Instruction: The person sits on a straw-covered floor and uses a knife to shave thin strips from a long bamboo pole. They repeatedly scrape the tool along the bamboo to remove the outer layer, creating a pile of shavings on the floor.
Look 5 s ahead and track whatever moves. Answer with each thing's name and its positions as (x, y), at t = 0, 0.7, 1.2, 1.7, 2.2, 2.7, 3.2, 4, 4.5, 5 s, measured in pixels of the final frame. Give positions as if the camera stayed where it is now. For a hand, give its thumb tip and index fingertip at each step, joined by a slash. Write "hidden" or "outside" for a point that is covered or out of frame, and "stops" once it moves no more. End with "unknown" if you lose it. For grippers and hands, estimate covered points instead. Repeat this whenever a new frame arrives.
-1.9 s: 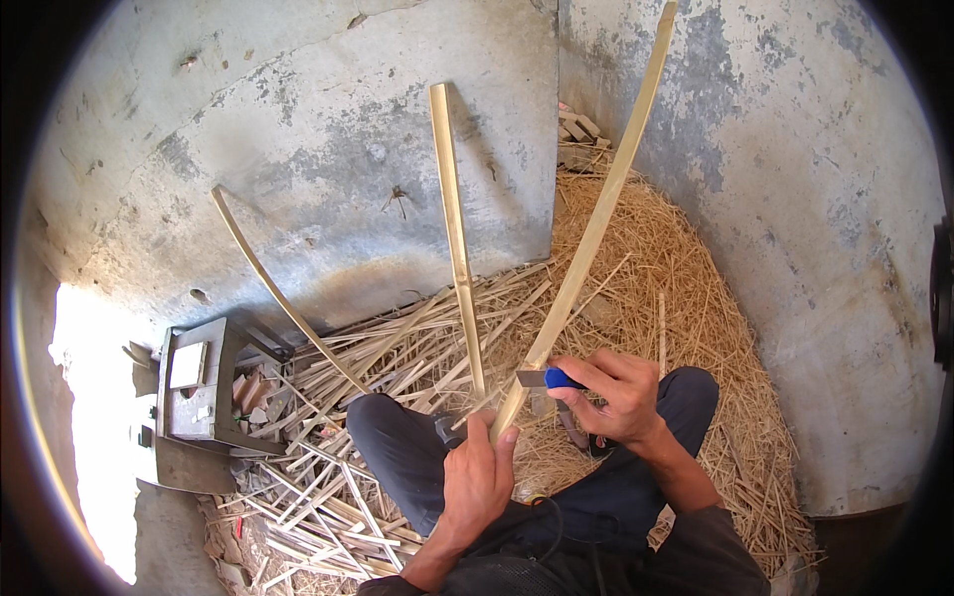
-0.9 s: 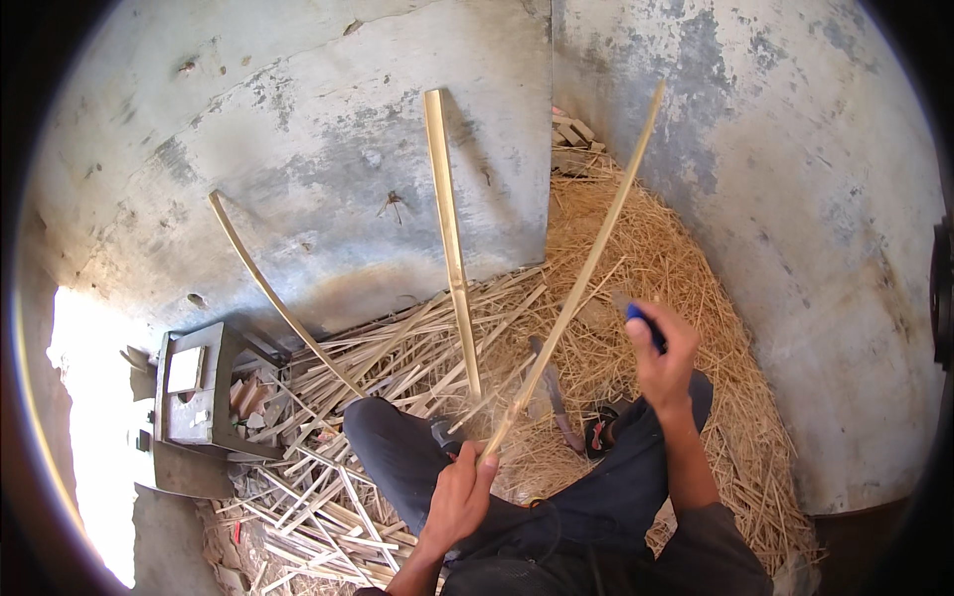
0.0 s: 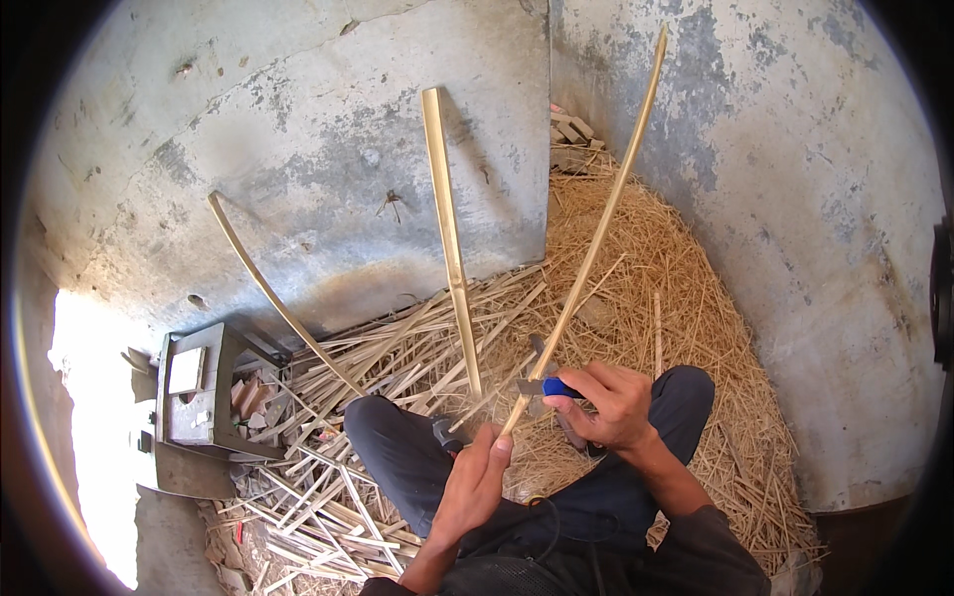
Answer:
long split bamboo strip: (583, 274) (573, 314) (579, 326) (580, 307) (587, 308) (575, 361) (553, 295) (570, 273) (577, 283) (581, 324)
blue utility knife: (559, 387) (617, 298) (659, 241) (659, 240) (652, 260) (726, 218) (630, 289) (542, 402) (557, 387) (644, 268)
left hand: (502, 438)/(504, 448) (488, 465)/(483, 469) (480, 488)/(476, 488) (486, 485)/(481, 448) (515, 433)/(511, 424) (479, 489)/(486, 493) (474, 430)/(513, 440) (534, 413)/(522, 406) (527, 408)/(517, 413) (511, 453)/(498, 463)
right hand: (548, 399)/(562, 376) (610, 292)/(620, 281) (647, 238)/(655, 229) (643, 240)/(655, 230) (639, 264)/(650, 248) (706, 214)/(715, 217) (626, 265)/(610, 280) (534, 414)/(541, 390) (546, 400)/(558, 376) (631, 272)/(641, 257)

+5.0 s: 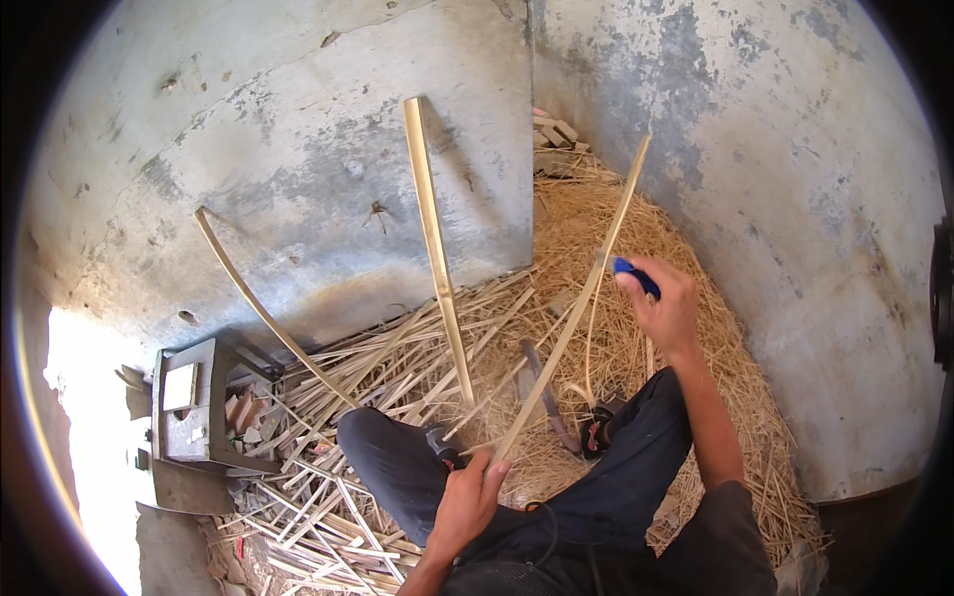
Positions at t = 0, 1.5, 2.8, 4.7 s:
long split bamboo strip: (569, 329) (589, 305) (564, 280) (523, 294)
blue utility knife: (630, 271) (651, 272) (555, 392) (590, 332)
left hand: (505, 461)/(492, 470) (500, 457)/(501, 468) (505, 439)/(504, 457) (480, 462)/(474, 464)
right hand: (617, 276)/(627, 260) (629, 251)/(623, 266) (545, 404)/(559, 380) (579, 339)/(588, 321)

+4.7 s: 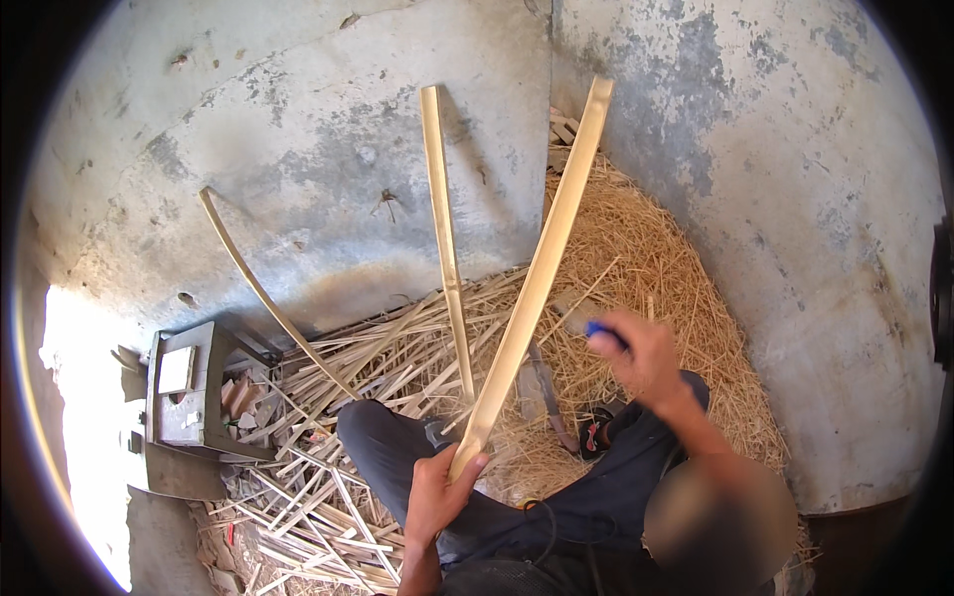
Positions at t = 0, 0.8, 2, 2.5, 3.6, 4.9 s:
long split bamboo strip: (535, 291) (572, 278) (559, 374) (520, 287) (580, 267) (571, 339)
blue utility knife: (602, 332) (571, 377) (719, 209) (616, 304) (549, 395) (643, 246)
left hand: (484, 458)/(476, 460) (508, 452)/(495, 448) (460, 531)/(450, 528) (481, 438)/(466, 444) (533, 436)/(503, 421) (505, 475)/(481, 471)
right hand: (592, 338)/(600, 321) (557, 389)/(571, 367) (700, 198)/(706, 208) (608, 307)/(608, 297) (537, 410)/(551, 383) (629, 246)/(637, 242)

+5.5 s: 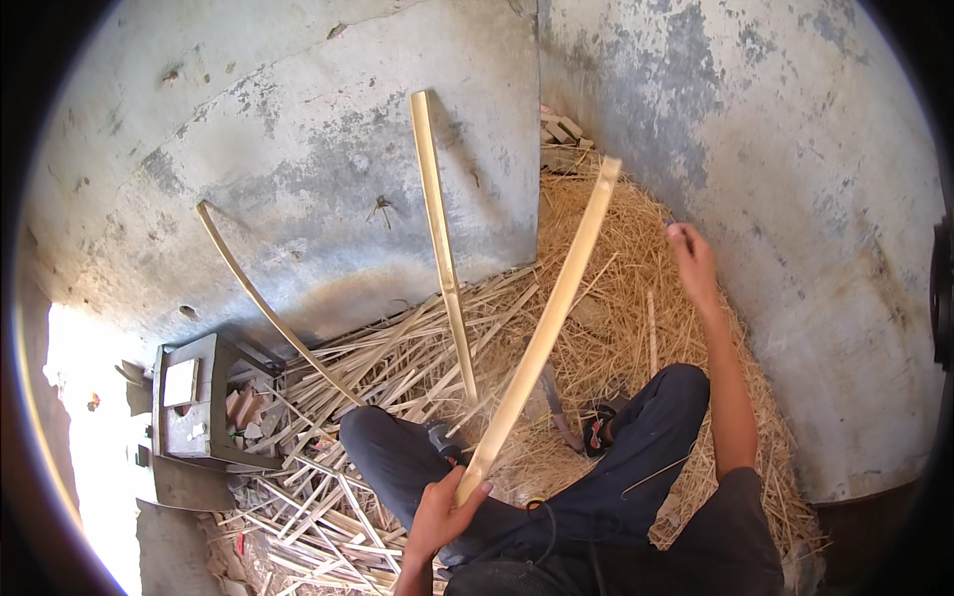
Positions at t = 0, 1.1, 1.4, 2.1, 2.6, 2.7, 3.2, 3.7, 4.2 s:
long split bamboo strip: (544, 338) (580, 281) (575, 325) (486, 340) (408, 325) (403, 325) (384, 315) (384, 316) (383, 292)
blue utility knife: (681, 235) (577, 377) (633, 296) (688, 242) (732, 417) (720, 440) (747, 445) (712, 436) (702, 436)
left hand: (490, 486)/(474, 486) (524, 440)/(519, 427) (513, 473)/(511, 463) (446, 489)/(446, 496) (405, 479)/(414, 496) (402, 479)/(411, 495) (390, 480)/(402, 500) stops
right hand: (672, 230)/(669, 234) (562, 391)/(574, 369) (618, 300)/(626, 288) (675, 243)/(680, 245) (732, 409)/(717, 399) (721, 435)/(707, 424) (752, 429)/(747, 431) (702, 433)/(704, 427) (693, 431)/(693, 425)

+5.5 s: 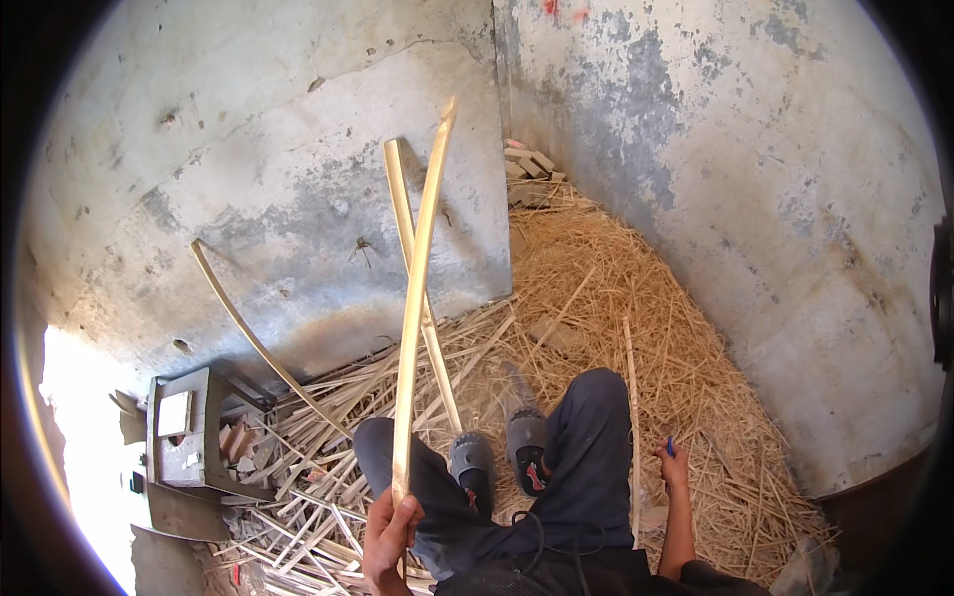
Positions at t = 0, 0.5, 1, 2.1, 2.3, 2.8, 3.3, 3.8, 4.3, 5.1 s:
long split bamboo strip: (413, 320) (421, 317) (418, 312) (438, 310) (440, 308) (472, 307) (500, 299) (493, 309) (527, 294) (556, 309)
blue utility knife: (671, 447) (662, 450) (659, 451) (654, 452) (652, 454) (654, 450) (653, 449) (678, 442) (717, 394) (549, 421)
left hand: (408, 495)/(415, 510) (417, 492)/(423, 506) (414, 489)/(422, 504) (426, 481)/(431, 497) (429, 481)/(432, 496) (451, 483)/(453, 492) (463, 479)/(464, 486) (462, 484)/(468, 484) (483, 464)/(478, 469) (511, 453)/(493, 457)
right hand: (657, 448)/(658, 445) (649, 453)/(650, 447) (647, 458)/(649, 451) (641, 457)/(643, 451) (643, 455)/(643, 450) (654, 440)/(644, 445) (654, 440)/(643, 445) (684, 427)/(677, 435) (725, 377)/(717, 370) (540, 431)/(546, 408)

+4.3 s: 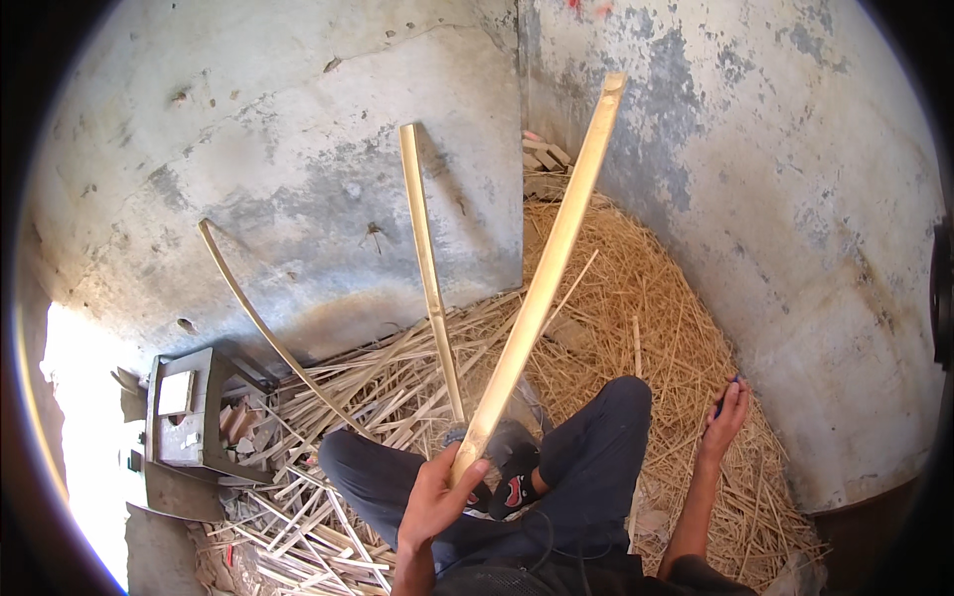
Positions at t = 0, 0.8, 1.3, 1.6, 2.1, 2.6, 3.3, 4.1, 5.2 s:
long split bamboo strip: (543, 289) (570, 305) (567, 308) (576, 308) (604, 285) (599, 292) (594, 298) (568, 336) (559, 405)
blue utility knife: (724, 402) (556, 420) (543, 414) (551, 418) (567, 414) (562, 421) (557, 418) (562, 403) (658, 304)
left hand: (487, 461)/(482, 464) (516, 450)/(497, 453) (516, 449)/(494, 448) (520, 452)/(497, 450) (527, 453)/(500, 454) (524, 458)/(496, 457) (523, 457)/(497, 460) (506, 466)/(482, 472) (484, 513)/(464, 512)
right hand: (734, 386)/(726, 378) (546, 429)/(554, 407) (535, 425)/(543, 405) (542, 429)/(552, 406) (562, 430)/(571, 402) (553, 435)/(564, 407) (548, 432)/(560, 408) (561, 404)/(572, 389) (654, 300)/(660, 299)

